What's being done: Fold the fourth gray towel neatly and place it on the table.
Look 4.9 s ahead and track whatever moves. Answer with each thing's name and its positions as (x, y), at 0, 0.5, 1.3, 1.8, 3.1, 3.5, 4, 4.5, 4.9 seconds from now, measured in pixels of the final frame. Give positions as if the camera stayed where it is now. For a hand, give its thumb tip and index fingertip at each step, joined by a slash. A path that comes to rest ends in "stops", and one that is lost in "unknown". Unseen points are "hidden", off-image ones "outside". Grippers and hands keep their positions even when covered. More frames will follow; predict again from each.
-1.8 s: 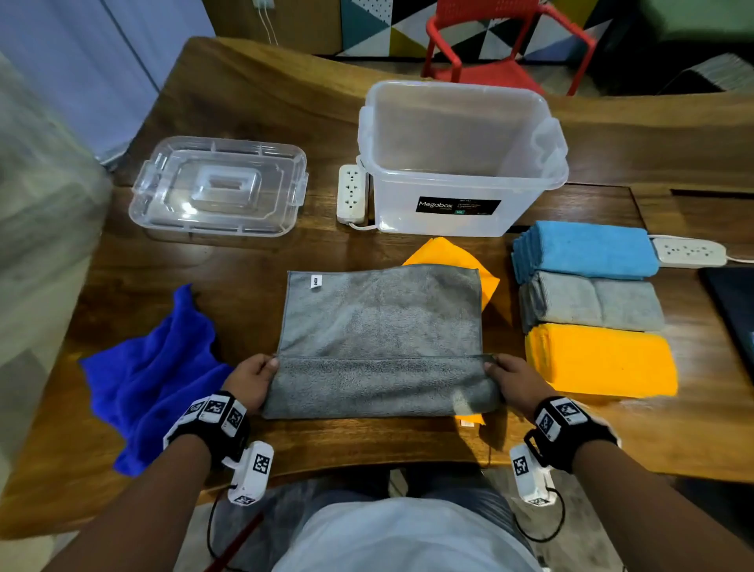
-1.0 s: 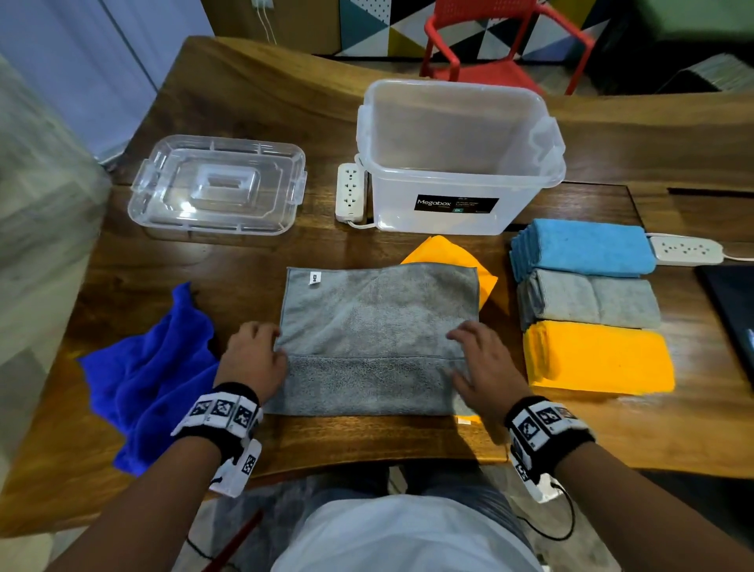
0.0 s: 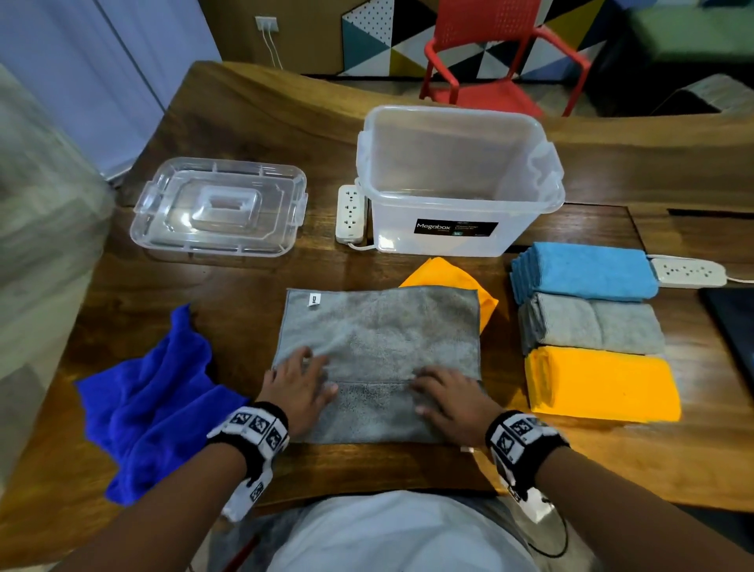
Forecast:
gray microfiber towel: (379, 363) (381, 366) (377, 381) (377, 387) (376, 385) (374, 380) stops
left hand: (337, 386)/(330, 359) (312, 303)/(315, 281) (272, 340)/(280, 336) (268, 378)/(279, 375) (288, 328)/(283, 334) (274, 338)/(277, 331) (269, 366)/(278, 323) (306, 338)/(304, 308) (347, 377)/(329, 335)
right hand: (414, 410)/(410, 378) (465, 307)/(454, 285) (481, 349)/(474, 344) (484, 383)/(476, 379) (470, 326)/(477, 327) (480, 338)/(478, 334) (479, 368)/(478, 338) (433, 363)/(442, 322) (385, 392)/(404, 338)

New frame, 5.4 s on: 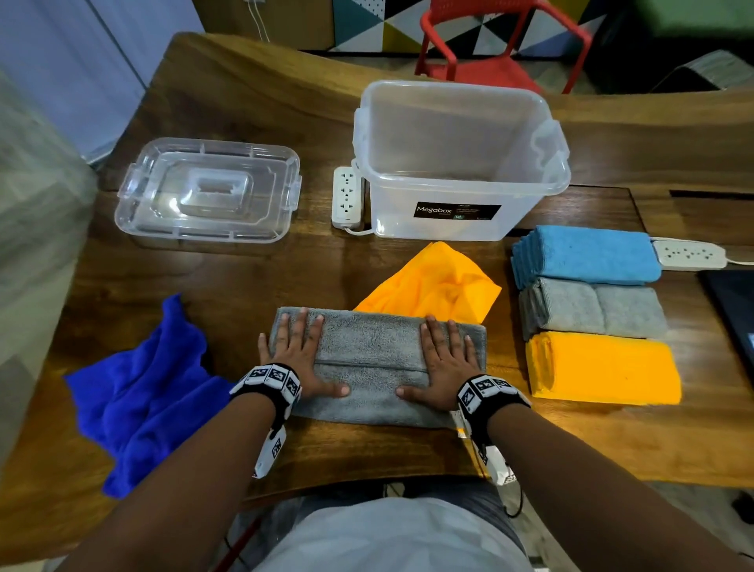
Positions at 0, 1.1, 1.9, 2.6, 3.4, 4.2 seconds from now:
gray microfiber towel: (377, 366) (376, 366) (368, 368) (331, 356) (316, 343) (312, 348)
yellow microfiber towel: (432, 290) (432, 290) (432, 290) (432, 290) (445, 317) (449, 308)
left hand: (351, 387)/(318, 315) (351, 392)/(320, 317) (298, 344)/(277, 350) (283, 279)/(260, 250) (292, 374)/(267, 316) (324, 420)/(288, 342)
right hand: (396, 390)/(424, 323) (395, 391)/(421, 323) (427, 363)/(442, 367) (382, 359)/(386, 340) (460, 340)/(436, 300) (367, 408)/(349, 351)

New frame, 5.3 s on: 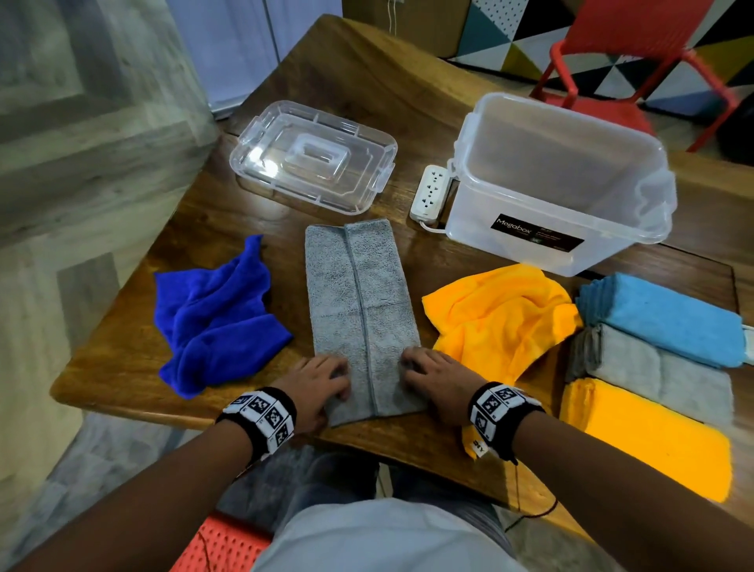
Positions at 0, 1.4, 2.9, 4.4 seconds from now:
left hand: (329, 415)/(348, 389) (318, 346)/(316, 353) (332, 362)/(332, 367) (354, 364)/(357, 326)
right hand: (427, 400)/(400, 374) (410, 354)/(415, 347) (415, 375)/(410, 368) (386, 383)/(386, 334)

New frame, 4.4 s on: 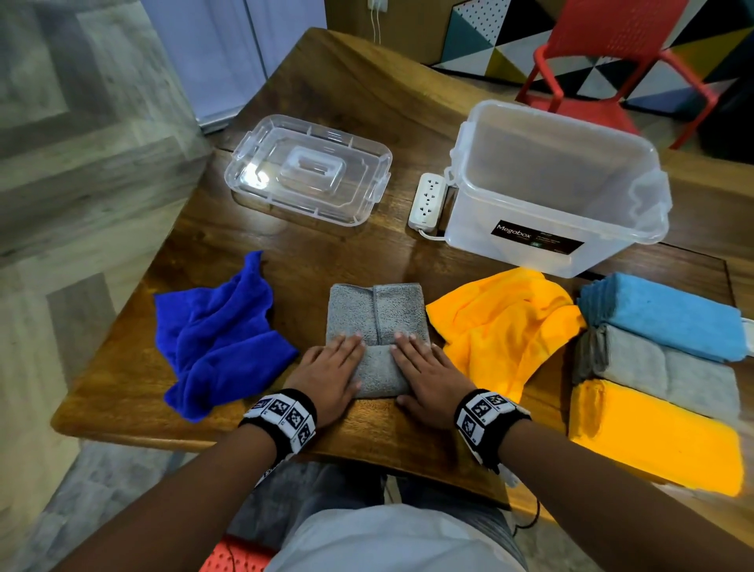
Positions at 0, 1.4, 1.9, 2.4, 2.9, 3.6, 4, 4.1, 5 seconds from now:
gray microfiber towel: (376, 340) (380, 354) (380, 345) (379, 340) (377, 335) (379, 336) (381, 336) (383, 336) (382, 355)
left hand: (363, 378)/(364, 338) (351, 372)/(355, 369) (353, 334)/(347, 330) (345, 314)/(337, 320) (347, 309)/(336, 314) (381, 346)/(376, 308) (368, 337)/(368, 305) (366, 335)/(368, 304) (354, 349)/(366, 324)
right hand: (396, 395)/(392, 345) (416, 382)/(410, 371) (419, 335)/(419, 321) (417, 322)/(417, 316) (414, 315)/(417, 299) (392, 351)/(385, 312) (399, 338)/(399, 309) (404, 335)/(401, 309) (403, 360)/(400, 338)

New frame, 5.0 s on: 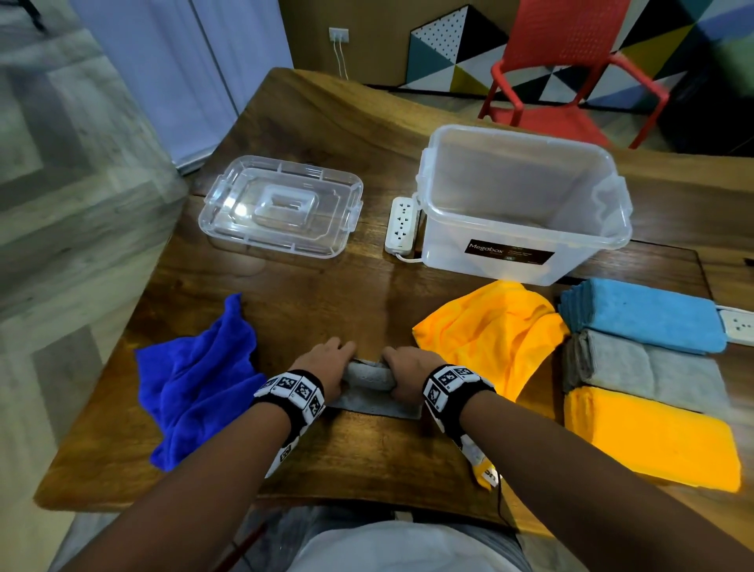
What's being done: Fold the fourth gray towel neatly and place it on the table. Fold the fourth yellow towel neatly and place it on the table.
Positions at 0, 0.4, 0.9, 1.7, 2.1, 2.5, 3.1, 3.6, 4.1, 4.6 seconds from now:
gray microfiber towel: (371, 386) (391, 383) (623, 389) outside outside outside outside outside outside outside
yellow microfiber towel: (492, 337) (492, 337) (492, 337) (492, 337) (492, 337) (492, 337) (492, 337) (492, 337) (478, 345) (451, 347)
left hand: (342, 383)/(352, 356) (349, 366)/(360, 341) (460, 344)/(445, 317) (616, 353)/(629, 332) (616, 343)/(615, 324) (635, 370)/(636, 346) (609, 376)/(612, 346) (609, 367)/(611, 337) (454, 422)/(457, 389) (423, 403)/(414, 393)
right hand: (392, 389)/(388, 366) (420, 382)/(399, 360) (518, 362)/(491, 363) (710, 363)/(708, 346) (710, 376)/(724, 349) (694, 382)/(679, 356) (664, 386)/(658, 359) (677, 370)/(668, 356) (526, 392)/(507, 370) (465, 403)/(448, 366)

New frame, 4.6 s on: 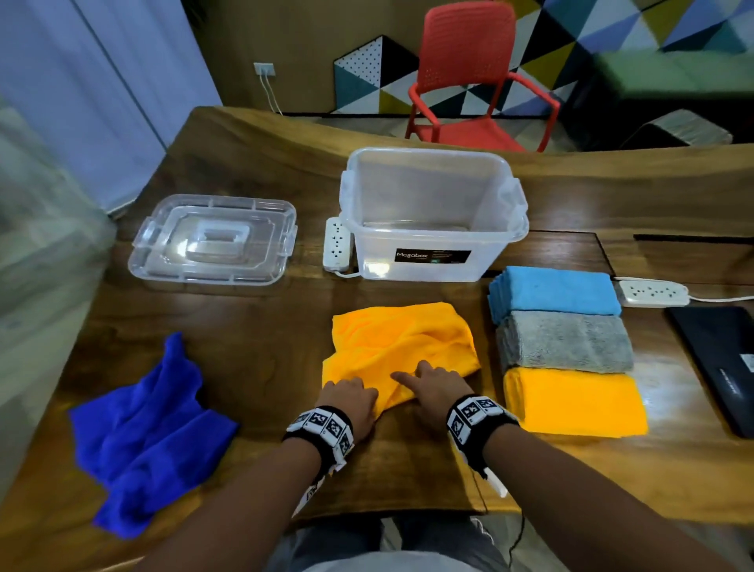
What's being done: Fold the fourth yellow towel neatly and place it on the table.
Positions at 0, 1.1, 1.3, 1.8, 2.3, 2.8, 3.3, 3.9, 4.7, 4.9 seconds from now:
yellow microfiber towel: (395, 350) (409, 351) (410, 322) (407, 274) (402, 298) (391, 351) (388, 358) (382, 383) (377, 377) (374, 379)
left hand: (374, 408)/(365, 400) (362, 352)/(364, 344) (338, 291)/(340, 292) (278, 248)/(288, 237) (230, 183)/(231, 174) (297, 285)/(298, 272) (330, 443)/(329, 381) (349, 442)/(325, 438) (302, 415)/(292, 418) (265, 380)/(270, 377)
right hand: (413, 400)/(395, 369) (445, 355)/(438, 337) (476, 296)/(472, 285) (512, 241)/(523, 240) (542, 198)/(547, 195) (474, 270)/(471, 264) (453, 441)/(437, 373) (461, 407)/(448, 394) (408, 379)/(401, 348) (385, 412)/(386, 358)

